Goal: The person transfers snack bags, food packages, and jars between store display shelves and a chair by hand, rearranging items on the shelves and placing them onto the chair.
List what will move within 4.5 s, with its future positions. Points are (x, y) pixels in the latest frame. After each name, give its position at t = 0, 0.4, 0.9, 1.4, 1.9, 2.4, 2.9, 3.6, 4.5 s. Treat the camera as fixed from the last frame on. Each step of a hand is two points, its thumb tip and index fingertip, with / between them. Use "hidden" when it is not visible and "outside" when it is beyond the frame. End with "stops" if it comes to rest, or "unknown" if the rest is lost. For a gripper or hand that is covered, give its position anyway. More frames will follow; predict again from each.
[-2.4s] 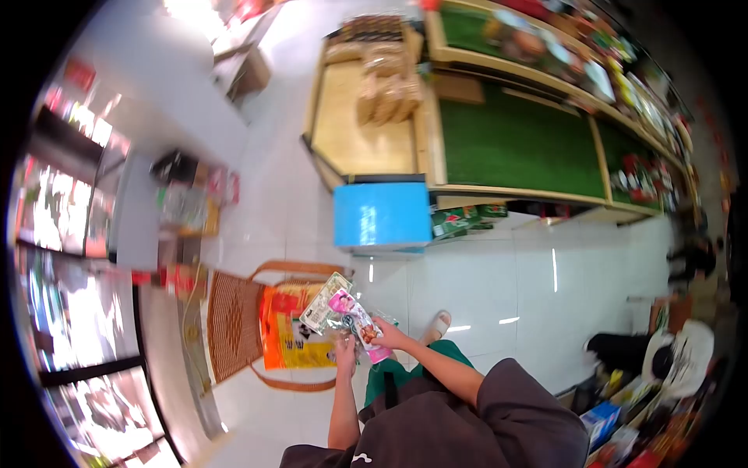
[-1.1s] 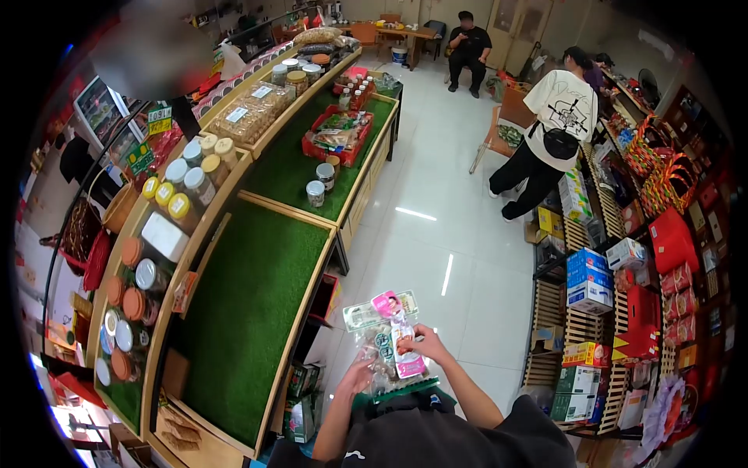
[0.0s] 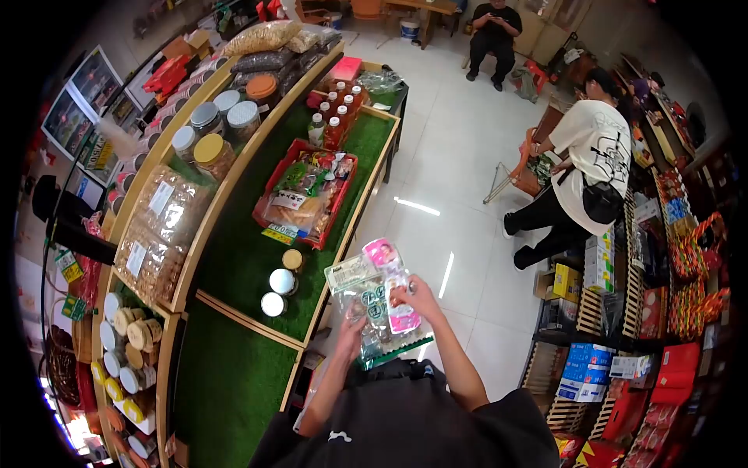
pink snack packet: (393, 285) (357, 190) (307, 174) (287, 161) (280, 151) hidden hidden hidden hidden
clear snack bag with green trim: (372, 308) (341, 236) (306, 233) (302, 235) (295, 228) (268, 217) (237, 274) (251, 278) (251, 278)
left hand: (365, 319)/(357, 302) (331, 251)/(323, 244) (308, 245)/(299, 249) (307, 243)/(299, 249) (298, 241)/(289, 246) (268, 239)/(259, 245) (290, 339)/(286, 339) (309, 337)/(307, 335) (342, 324)/(343, 321)
right hand: (395, 292)/(403, 289) (367, 203)/(372, 202) (311, 170)/(312, 174) (294, 166)/(294, 171) (290, 172)/(293, 185) (283, 207)/(280, 210) (231, 256)/(230, 253) (259, 263)/(247, 258) (370, 228)/(370, 230)

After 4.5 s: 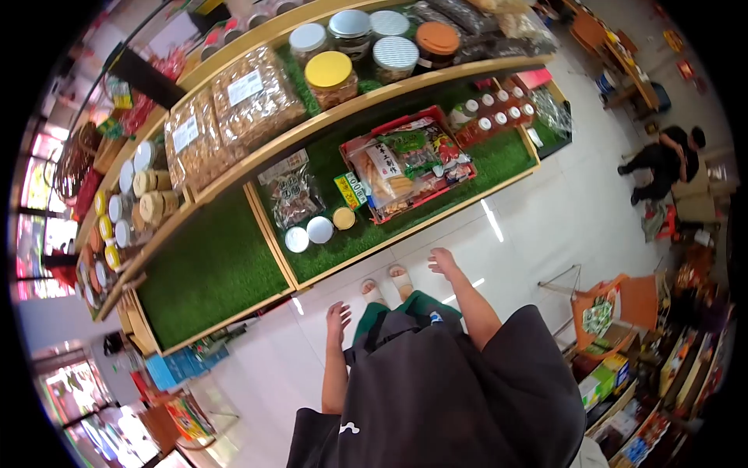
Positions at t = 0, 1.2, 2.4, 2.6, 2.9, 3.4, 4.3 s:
red basket of snacks: (408, 164) (411, 167) (413, 170) (410, 158) (409, 150) (409, 147) (389, 135)
left hand: (340, 306)/(343, 302) (381, 214)/(372, 205) (388, 213)/(391, 208) (380, 190)/(384, 187) (373, 174)/(379, 171) (371, 176)/(378, 180) (309, 370)/(311, 360)
right hand: (432, 250)/(431, 248) (467, 154)/(463, 151) (466, 175)/(462, 165) (459, 162)/(457, 157) (454, 144)/(454, 145) (454, 143)/(454, 142) (376, 273)/(382, 269)

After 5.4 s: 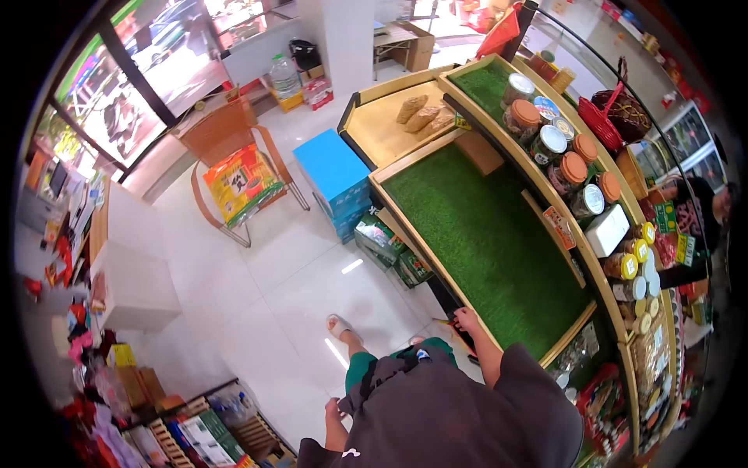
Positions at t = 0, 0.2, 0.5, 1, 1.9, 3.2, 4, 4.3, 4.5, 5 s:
yellow and orange rice cracker bag: (243, 184) (243, 184) (243, 184) (243, 184) (244, 185) (290, 204) (373, 371) (421, 397) (450, 421) (504, 456)
left hand: (338, 399)/(338, 396) (285, 348)/(288, 349) (257, 274)/(258, 275) (224, 242)/(224, 245) (229, 164)/(230, 160) (285, 161)/(284, 163) (393, 284)/(388, 293) (429, 344)/(422, 356) (454, 380)/(458, 379) (509, 432)/(511, 425)
right hand: (455, 311)/(454, 313) (432, 330)/(436, 334) (397, 303)/(402, 306) (303, 212)/(306, 216) (261, 191)/(266, 205) (282, 245)/(297, 244) (320, 400)/(332, 397) (373, 427)/(381, 421) (408, 445)/(413, 443) outside

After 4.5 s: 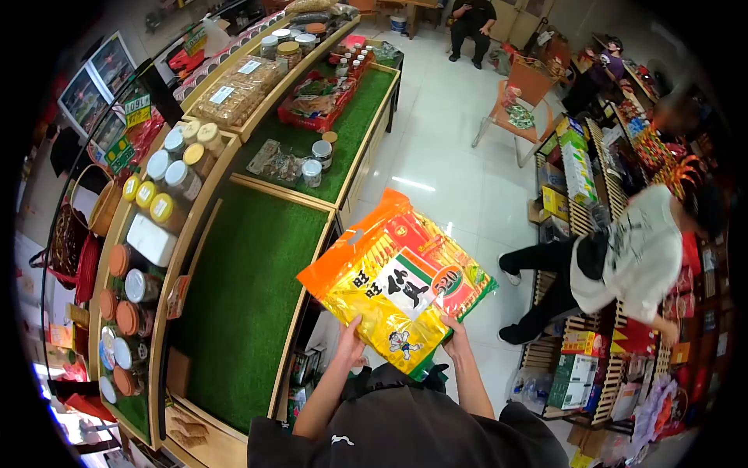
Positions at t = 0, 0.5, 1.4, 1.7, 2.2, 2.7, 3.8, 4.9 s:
yellow and orange rice cracker bag: (400, 283) (410, 175) (376, 113) (376, 98) (388, 89) (382, 86) (378, 94) (329, 111)
small jar with white lid: (312, 172) (312, 172) (312, 172) (309, 164) (331, 184) stops
small jar with silver lid: (321, 153) (321, 153) (321, 153) (321, 153) (327, 150) (337, 156) stops
left hand: (358, 318)/(356, 307) (378, 215)/(371, 213) (328, 155)/(321, 158) (329, 145)/(312, 133) (338, 148)/(323, 138) (352, 154)/(333, 146) (335, 128)/(322, 127) (331, 164)/(323, 165)
right hand: (444, 318)/(440, 305) (455, 205)/(452, 201) (419, 118)/(412, 122) (414, 101)/(408, 107) (423, 93)/(418, 99) (418, 92)/(413, 98) (417, 99)/(412, 106) (374, 119)/(368, 129)

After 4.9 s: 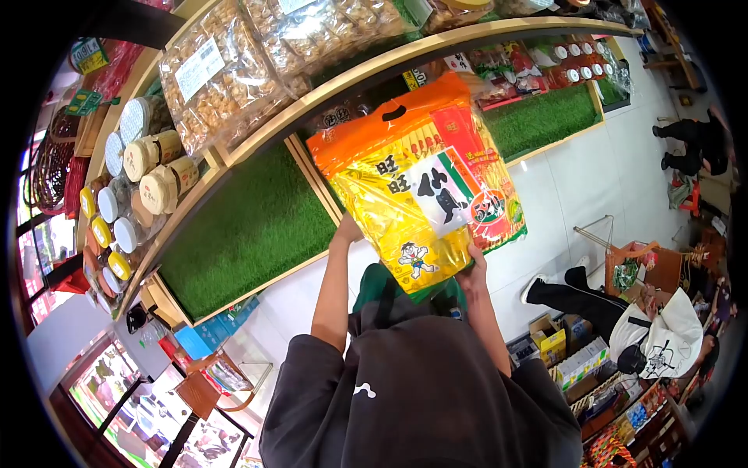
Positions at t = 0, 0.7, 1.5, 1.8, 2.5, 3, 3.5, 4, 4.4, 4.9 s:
clear snack bag with green trim: (339, 117) (343, 125) (277, 228) (287, 220) (337, 164) (386, 126) (392, 126) (407, 128) stops
yellow and orange rice cracker bag: (421, 190) (437, 194) (357, 150) (365, 126) (355, 148) stops
left hand: (377, 219)/(372, 202) (340, 150)/(331, 154) (285, 248)/(270, 237) (292, 244)/(280, 248) (338, 191)/(324, 192) (378, 154)/(370, 146) (379, 159)/(367, 142) (329, 249)/(324, 238) (322, 325)/(320, 321) (332, 368)/(335, 363)
right hand: (472, 244)/(458, 232) (481, 262)/(467, 246) (381, 174)/(383, 160) (372, 140)/(378, 133) (376, 171)/(375, 164) (421, 132)/(431, 119) (440, 142)/(455, 133) (477, 187)/(475, 182) (419, 245)/(420, 243) (267, 299)/(270, 295)

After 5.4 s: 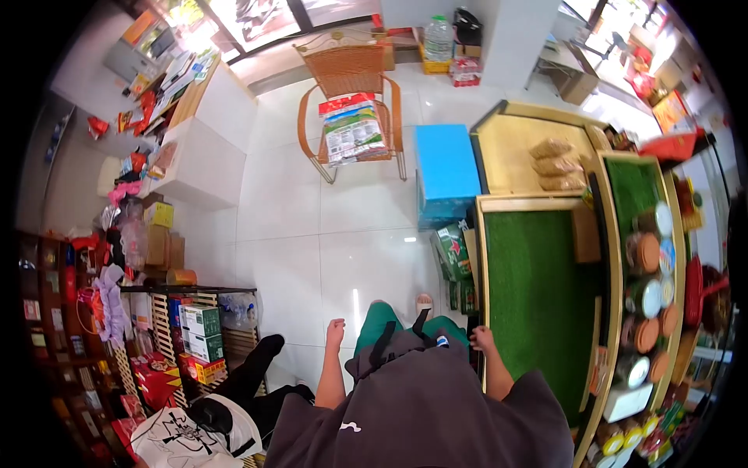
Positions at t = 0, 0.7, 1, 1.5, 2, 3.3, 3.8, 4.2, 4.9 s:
red and white rice cracker bag: (352, 128) (352, 128) (352, 128) (349, 128) (352, 128) (388, 212) (393, 322) (405, 413) outside
left hand: (343, 323)/(345, 321) (304, 222)/(304, 221) (316, 194)/(318, 198) (328, 152)/(326, 156) (335, 135)/(333, 143) (358, 164)/(367, 159) (412, 271)/(432, 270) (409, 366)/(409, 377) unknown
right hand: (474, 329)/(474, 329) (405, 209)/(415, 208) (380, 168)/(386, 169) (379, 142)/(386, 143) (370, 140)/(385, 140) (334, 241)/(359, 246) (328, 290)/(340, 312) (378, 355)/(371, 383) outside

